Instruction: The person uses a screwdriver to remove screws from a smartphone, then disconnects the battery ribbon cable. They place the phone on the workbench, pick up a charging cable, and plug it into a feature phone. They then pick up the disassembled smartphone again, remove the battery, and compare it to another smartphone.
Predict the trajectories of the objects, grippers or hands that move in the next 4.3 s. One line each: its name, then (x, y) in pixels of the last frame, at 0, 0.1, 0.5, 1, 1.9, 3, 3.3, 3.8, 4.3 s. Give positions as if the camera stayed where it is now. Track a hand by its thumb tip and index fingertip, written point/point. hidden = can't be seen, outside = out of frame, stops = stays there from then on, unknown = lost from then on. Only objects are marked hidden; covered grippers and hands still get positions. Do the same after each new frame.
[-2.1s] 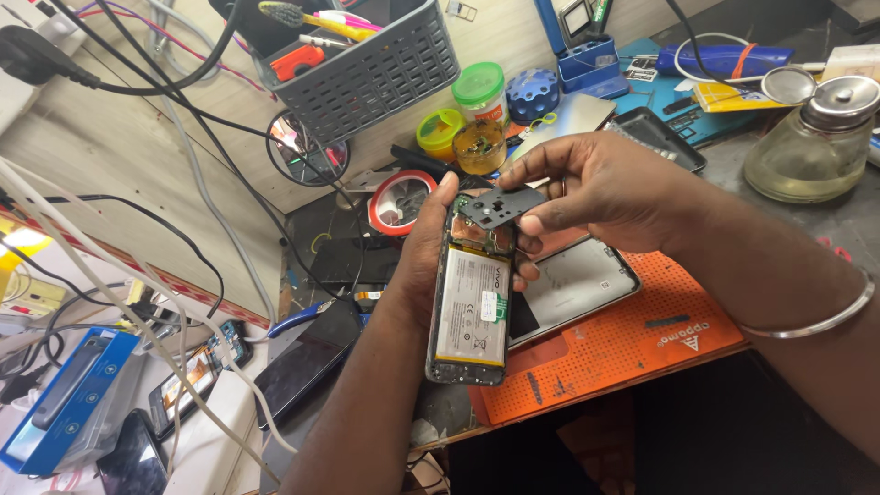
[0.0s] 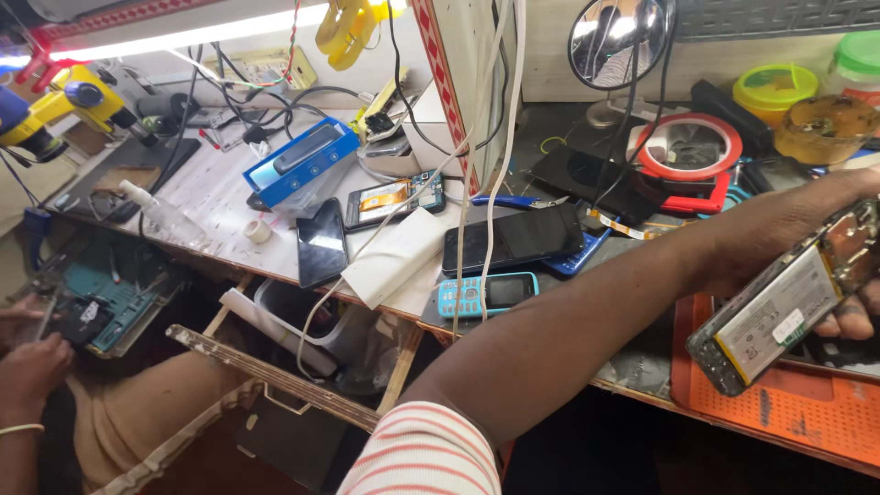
opened smartphone with exposed battery: (787, 302) (774, 303) (800, 314) (788, 297) (809, 316) stops
white charging cable: (498, 193) (498, 193) (498, 193) (498, 193) (487, 293) (449, 419) (429, 487) (498, 395) (504, 373)
off-white charging cable: (461, 254) hidden hidden hidden (459, 258) (559, 434) (478, 448) (470, 368) (462, 367)
left hand: (876, 171)/outside (871, 174)/outside outside (814, 249)/(793, 232) (496, 292)/(458, 244) (349, 344)/(355, 319) (362, 362)/(310, 322) outside outside

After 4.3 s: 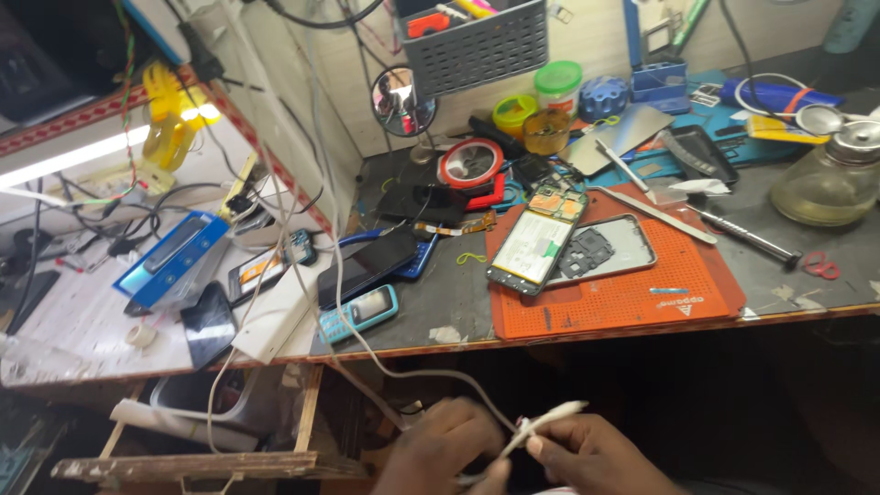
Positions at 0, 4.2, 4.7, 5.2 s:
white charging cable: (371, 357) hidden (376, 384) (373, 376)
off-white charging cable: (355, 378) (232, 371) stops
small black plug adapter: hidden (457, 263) (499, 360) (508, 368)
left hand: (504, 464)/(484, 454) (458, 271)/(462, 251) (478, 354)/(487, 343) (497, 368)/(499, 359)

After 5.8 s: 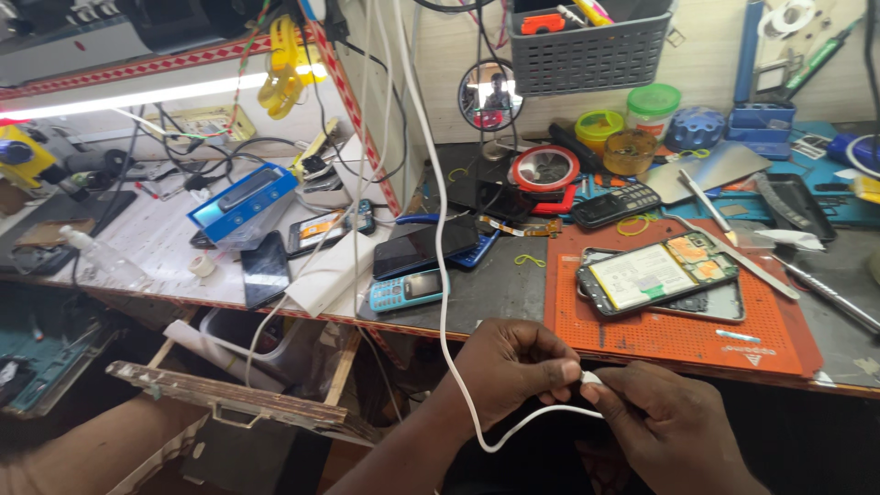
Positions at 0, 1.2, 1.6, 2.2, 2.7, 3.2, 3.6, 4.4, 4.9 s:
white charging cable: (445, 346) (452, 272) (430, 294) (435, 297) (436, 294) (435, 294) (434, 287) (385, 309) (385, 309)
light blue feature phone: (408, 289) (492, 328) (533, 288) (538, 289) (536, 286) (519, 282) (517, 284) (530, 285) (527, 285)
small black plug adapter: (579, 375) (604, 334) (582, 327) (583, 320) (584, 315) (583, 315) (584, 311) (530, 364) (530, 364)
left hand: (572, 364)/(565, 350) (477, 315)/(487, 310) (528, 264)/(531, 267) (533, 265)/(535, 269) (542, 277)/(523, 267) (540, 286)/(482, 251) (541, 289)/(477, 255) (539, 288)/(540, 246) (538, 301)/(521, 232)
right hand: (583, 387)/(590, 374) (601, 346)/(599, 333) (593, 330)/(607, 366) (589, 325)/(603, 361) (582, 333)/(591, 337) (579, 328)/(592, 335) (574, 327)/(594, 337) (601, 329)/(609, 318) (599, 331)/(609, 321)

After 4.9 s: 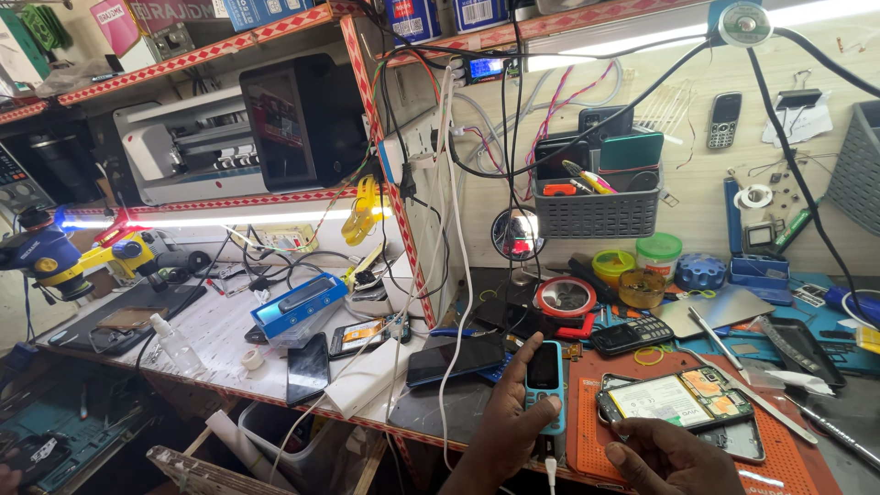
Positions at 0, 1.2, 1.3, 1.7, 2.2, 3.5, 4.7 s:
light blue feature phone: (545, 386) (545, 389) (545, 390) (546, 390) (546, 391) (462, 395) (444, 394)
left hand: (554, 401)/(540, 339) (551, 411)/(541, 341) (551, 411)/(541, 341) (551, 411)/(542, 342) (552, 411)/(542, 341) (480, 395)/(467, 377) (453, 396)/(436, 367)

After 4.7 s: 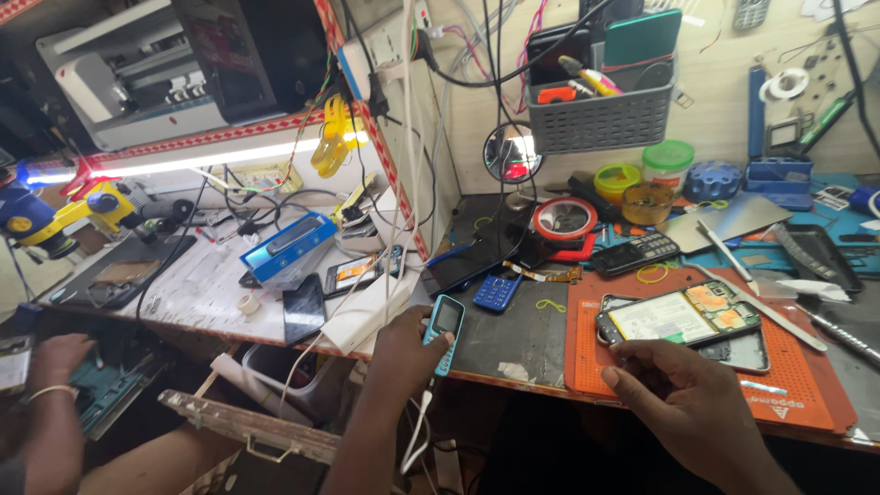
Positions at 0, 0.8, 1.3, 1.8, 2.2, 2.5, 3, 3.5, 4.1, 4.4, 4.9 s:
opened smartphone with exposed battery: (677, 316) (677, 316) (677, 316) (688, 277) (640, 227) (636, 229) (641, 244) (664, 254) (662, 255) (641, 229) (634, 223)
left hand: (450, 335)/(432, 308) (537, 363)/(515, 343) (681, 244)/(648, 238) (693, 318)/(677, 257) (650, 201)/(645, 197) (638, 197)/(650, 187) (621, 186)/(677, 212) (651, 188)/(682, 190) (657, 199)/(689, 210) (606, 181)/(648, 184) (593, 182)/(646, 184)
right hand: (607, 374)/(616, 355) (609, 368)/(616, 350) (615, 372)/(618, 351) (620, 381)/(620, 354) (695, 281)/(721, 256) (659, 237)/(669, 201) (666, 243)/(678, 231) (690, 236)/(701, 224) (686, 235)/(696, 230) (661, 248)/(682, 228) (657, 241)/(667, 224)

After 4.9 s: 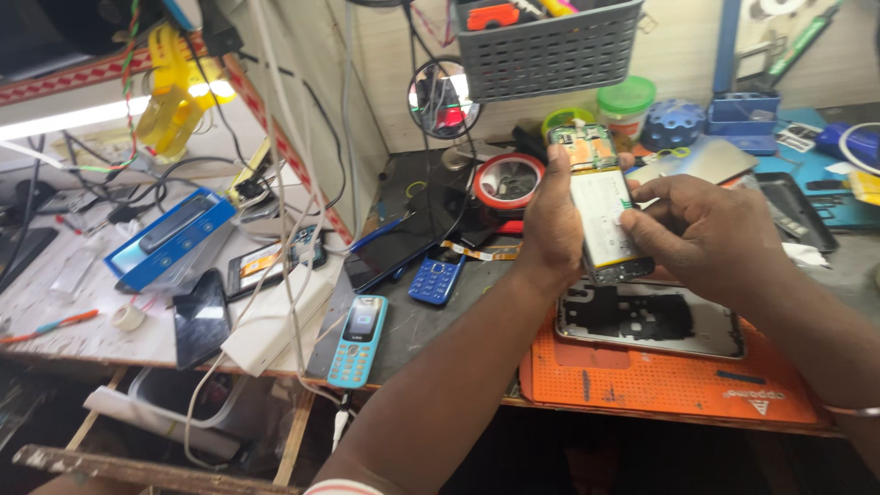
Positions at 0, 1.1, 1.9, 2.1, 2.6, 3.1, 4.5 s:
opened smartphone with exposed battery: (601, 206) (616, 212) (614, 213) (609, 206) (616, 210) (619, 218) (620, 222)
left hand: (548, 150)/(614, 150) (572, 149)/(630, 153) (565, 146)/(626, 154) (555, 145)/(614, 149) (576, 148)/(628, 152) (577, 151)/(627, 156) (577, 160)/(634, 168)
right hand: (628, 226)/(639, 201) (638, 234)/(636, 215) (629, 229)/(628, 210) (630, 232)/(620, 199) (632, 232)/(635, 219) (630, 226)/(634, 209) (629, 240)/(629, 226)

